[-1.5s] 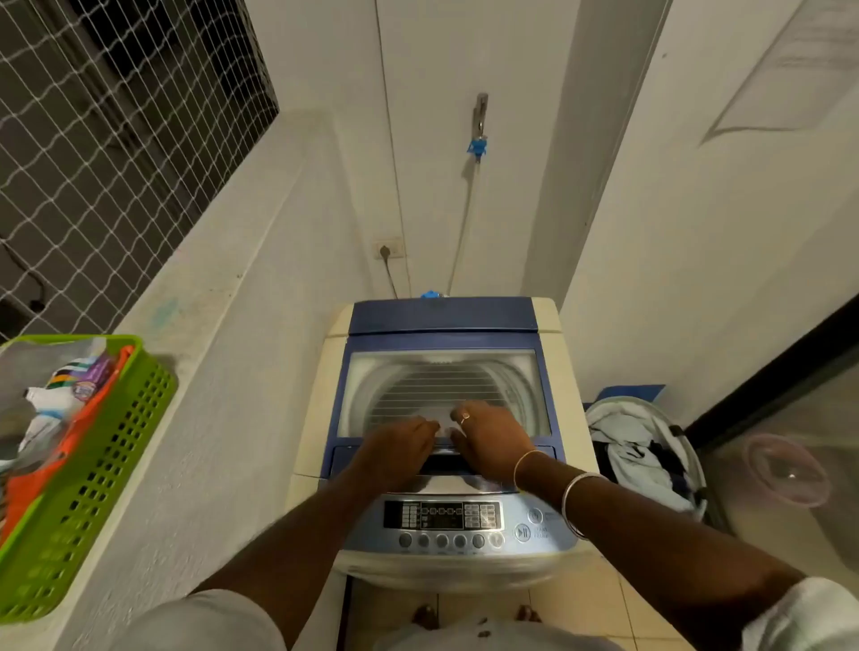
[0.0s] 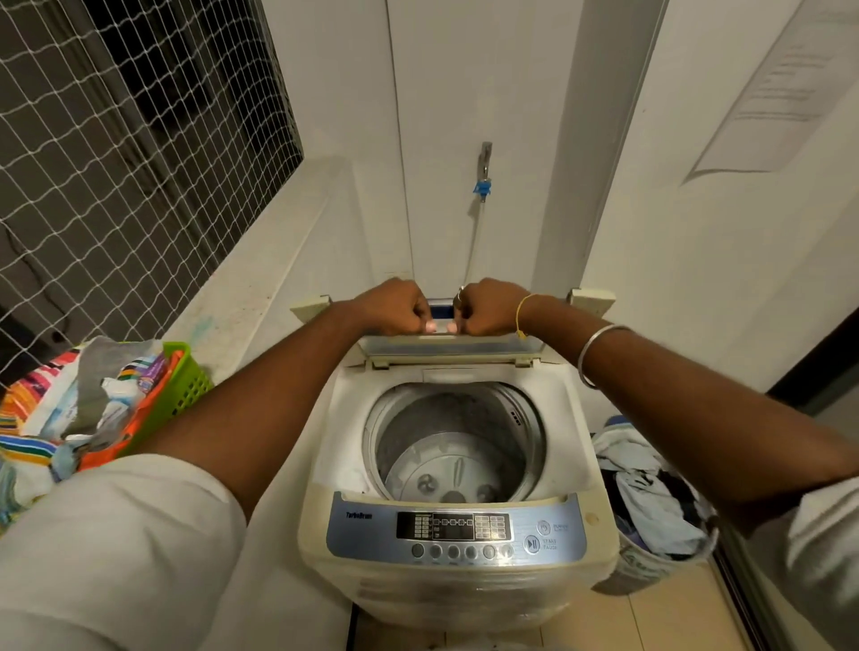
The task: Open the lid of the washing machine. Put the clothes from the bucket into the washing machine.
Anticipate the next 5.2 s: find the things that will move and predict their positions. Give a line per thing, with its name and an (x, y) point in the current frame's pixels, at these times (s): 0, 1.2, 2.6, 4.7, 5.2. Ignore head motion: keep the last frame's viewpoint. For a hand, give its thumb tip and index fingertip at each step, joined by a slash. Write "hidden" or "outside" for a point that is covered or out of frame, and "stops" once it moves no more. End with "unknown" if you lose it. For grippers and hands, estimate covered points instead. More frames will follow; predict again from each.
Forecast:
blue and cream washing machine lid: (446, 333) (454, 310) (431, 319) stops
light grey and navy garment: (647, 494) (647, 494) (647, 494) (659, 458) (568, 465)
left hand: (429, 328)/(428, 330) (417, 331)/(435, 292) (534, 410)/(532, 392) (667, 426)/(665, 418) unknown
right hand: (453, 326)/(463, 323) (473, 320)/(463, 297) (554, 394)/(559, 387) (704, 391)/(688, 394) unknown

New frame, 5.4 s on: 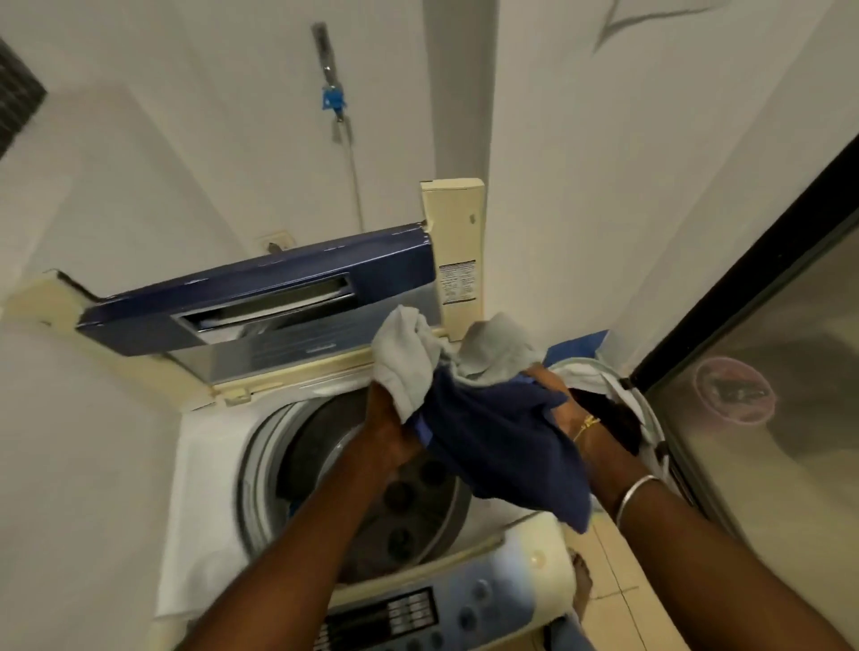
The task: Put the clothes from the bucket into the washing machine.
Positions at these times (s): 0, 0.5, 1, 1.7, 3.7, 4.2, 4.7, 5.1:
light grey and navy garment: (471, 449) (376, 480) (355, 475) (355, 475) hidden hidden hidden hidden
black garment: (611, 413) (611, 413) (611, 413) (611, 413) hidden (365, 480) (364, 455) (364, 455)

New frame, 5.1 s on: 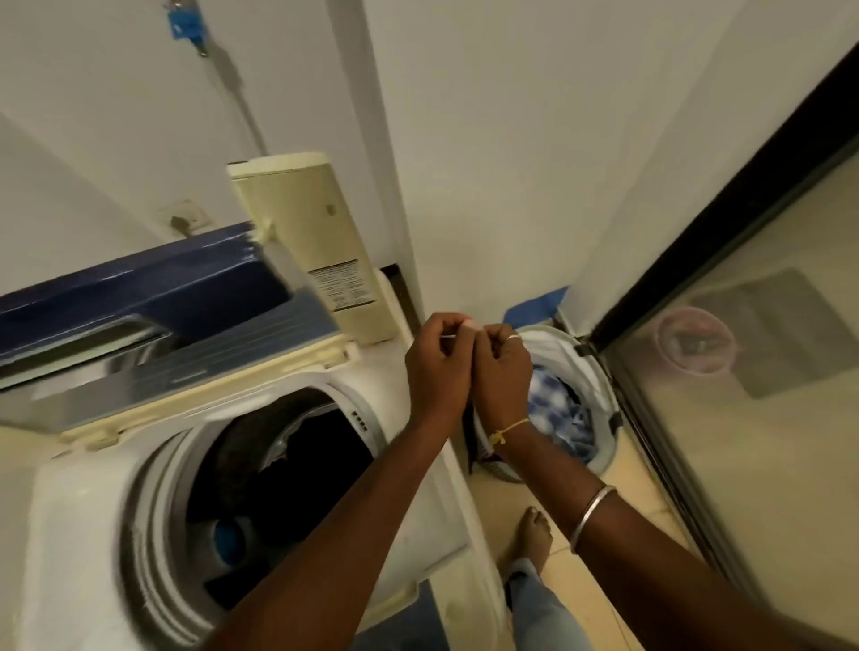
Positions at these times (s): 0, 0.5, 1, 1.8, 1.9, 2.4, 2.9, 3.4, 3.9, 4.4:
blue plaid shirt: (557, 409) (557, 409) (534, 414) (544, 360) (527, 367) (413, 417) (305, 465) (275, 483) stops
left hand: (466, 325)/(469, 326) (537, 345)/(543, 347) (518, 393)/(504, 382) (547, 342)/(531, 341) unknown
right hand: (477, 333)/(471, 343) (554, 379)/(562, 377) (538, 421)/(542, 410) (612, 339)/(599, 346) unknown

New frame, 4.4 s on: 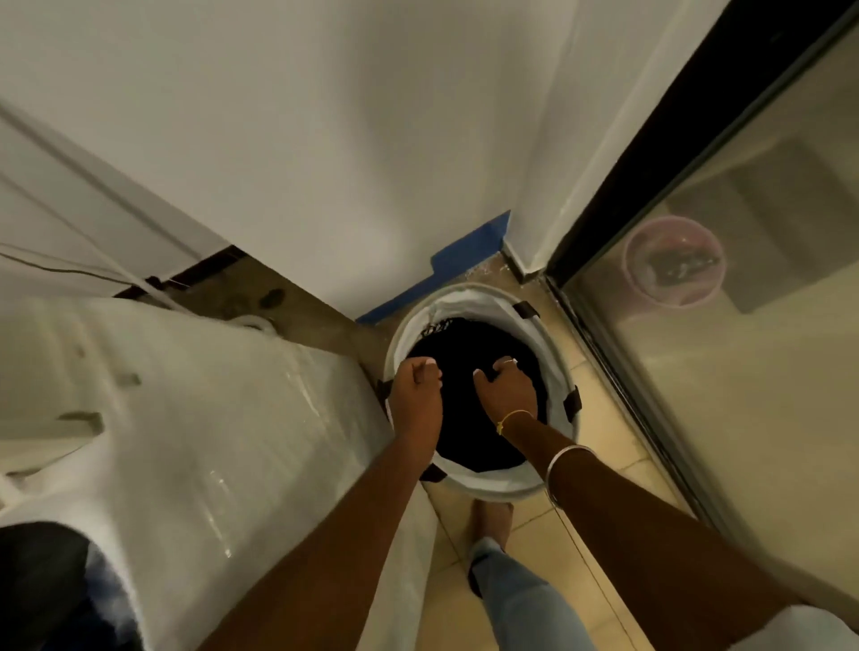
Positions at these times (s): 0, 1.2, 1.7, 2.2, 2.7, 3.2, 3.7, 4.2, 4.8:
black trousers: (467, 396) (465, 404) (286, 534) outside outside outside outside (91, 648) (91, 648)
left hand: (430, 361)/(438, 362) (456, 390)/(455, 371) unknown
right hand: (476, 370)/(495, 367) (538, 336)/(538, 331) unknown

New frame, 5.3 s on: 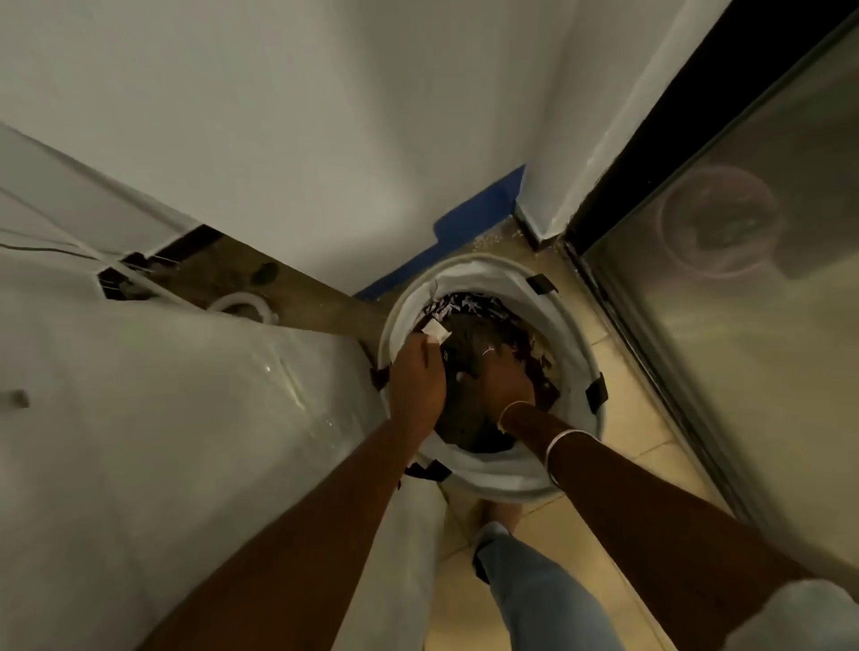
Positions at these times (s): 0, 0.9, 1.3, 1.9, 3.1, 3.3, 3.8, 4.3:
dark grey-green garment: (466, 376) (473, 369) (449, 367) (40, 620) (120, 578) (120, 578) hidden hidden
black and white patterned garment: (463, 306) (463, 306) (463, 306) (463, 306) (463, 306) (463, 306) (463, 306) (466, 336)
left hand: (432, 340)/(440, 347) (490, 396)/(475, 358) (377, 379)/(432, 350) unknown
right hand: (458, 374)/(477, 344) (503, 338)/(497, 329) (520, 368)/(448, 374) unknown

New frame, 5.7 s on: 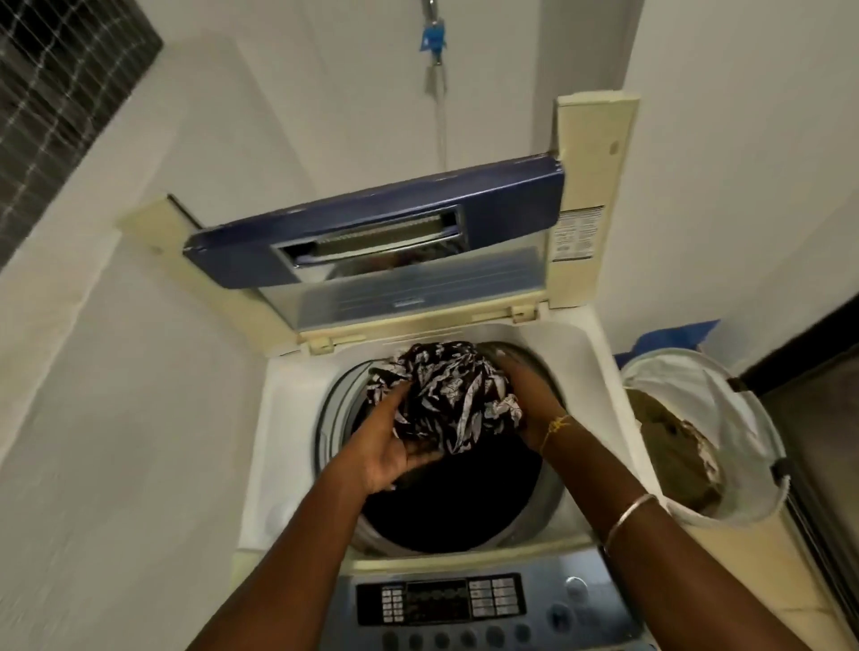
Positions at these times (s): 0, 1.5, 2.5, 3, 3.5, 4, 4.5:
olive green garment: (671, 454) (671, 454) (690, 413) (720, 378) (498, 414) (449, 453) (449, 453)
left hand: (421, 390)/(429, 404) (689, 375)/(695, 374) (731, 415)/(693, 400) (723, 324)/(736, 335) (455, 389)/(470, 397) (422, 380)/(425, 374) (669, 290)/(671, 294)
right hand: (491, 348)/(470, 360) (707, 409)/(707, 423) (725, 392)/(717, 390) (833, 380)/(754, 378) (552, 364)/(540, 351) (478, 371)/(489, 365) (670, 303)/(665, 316)

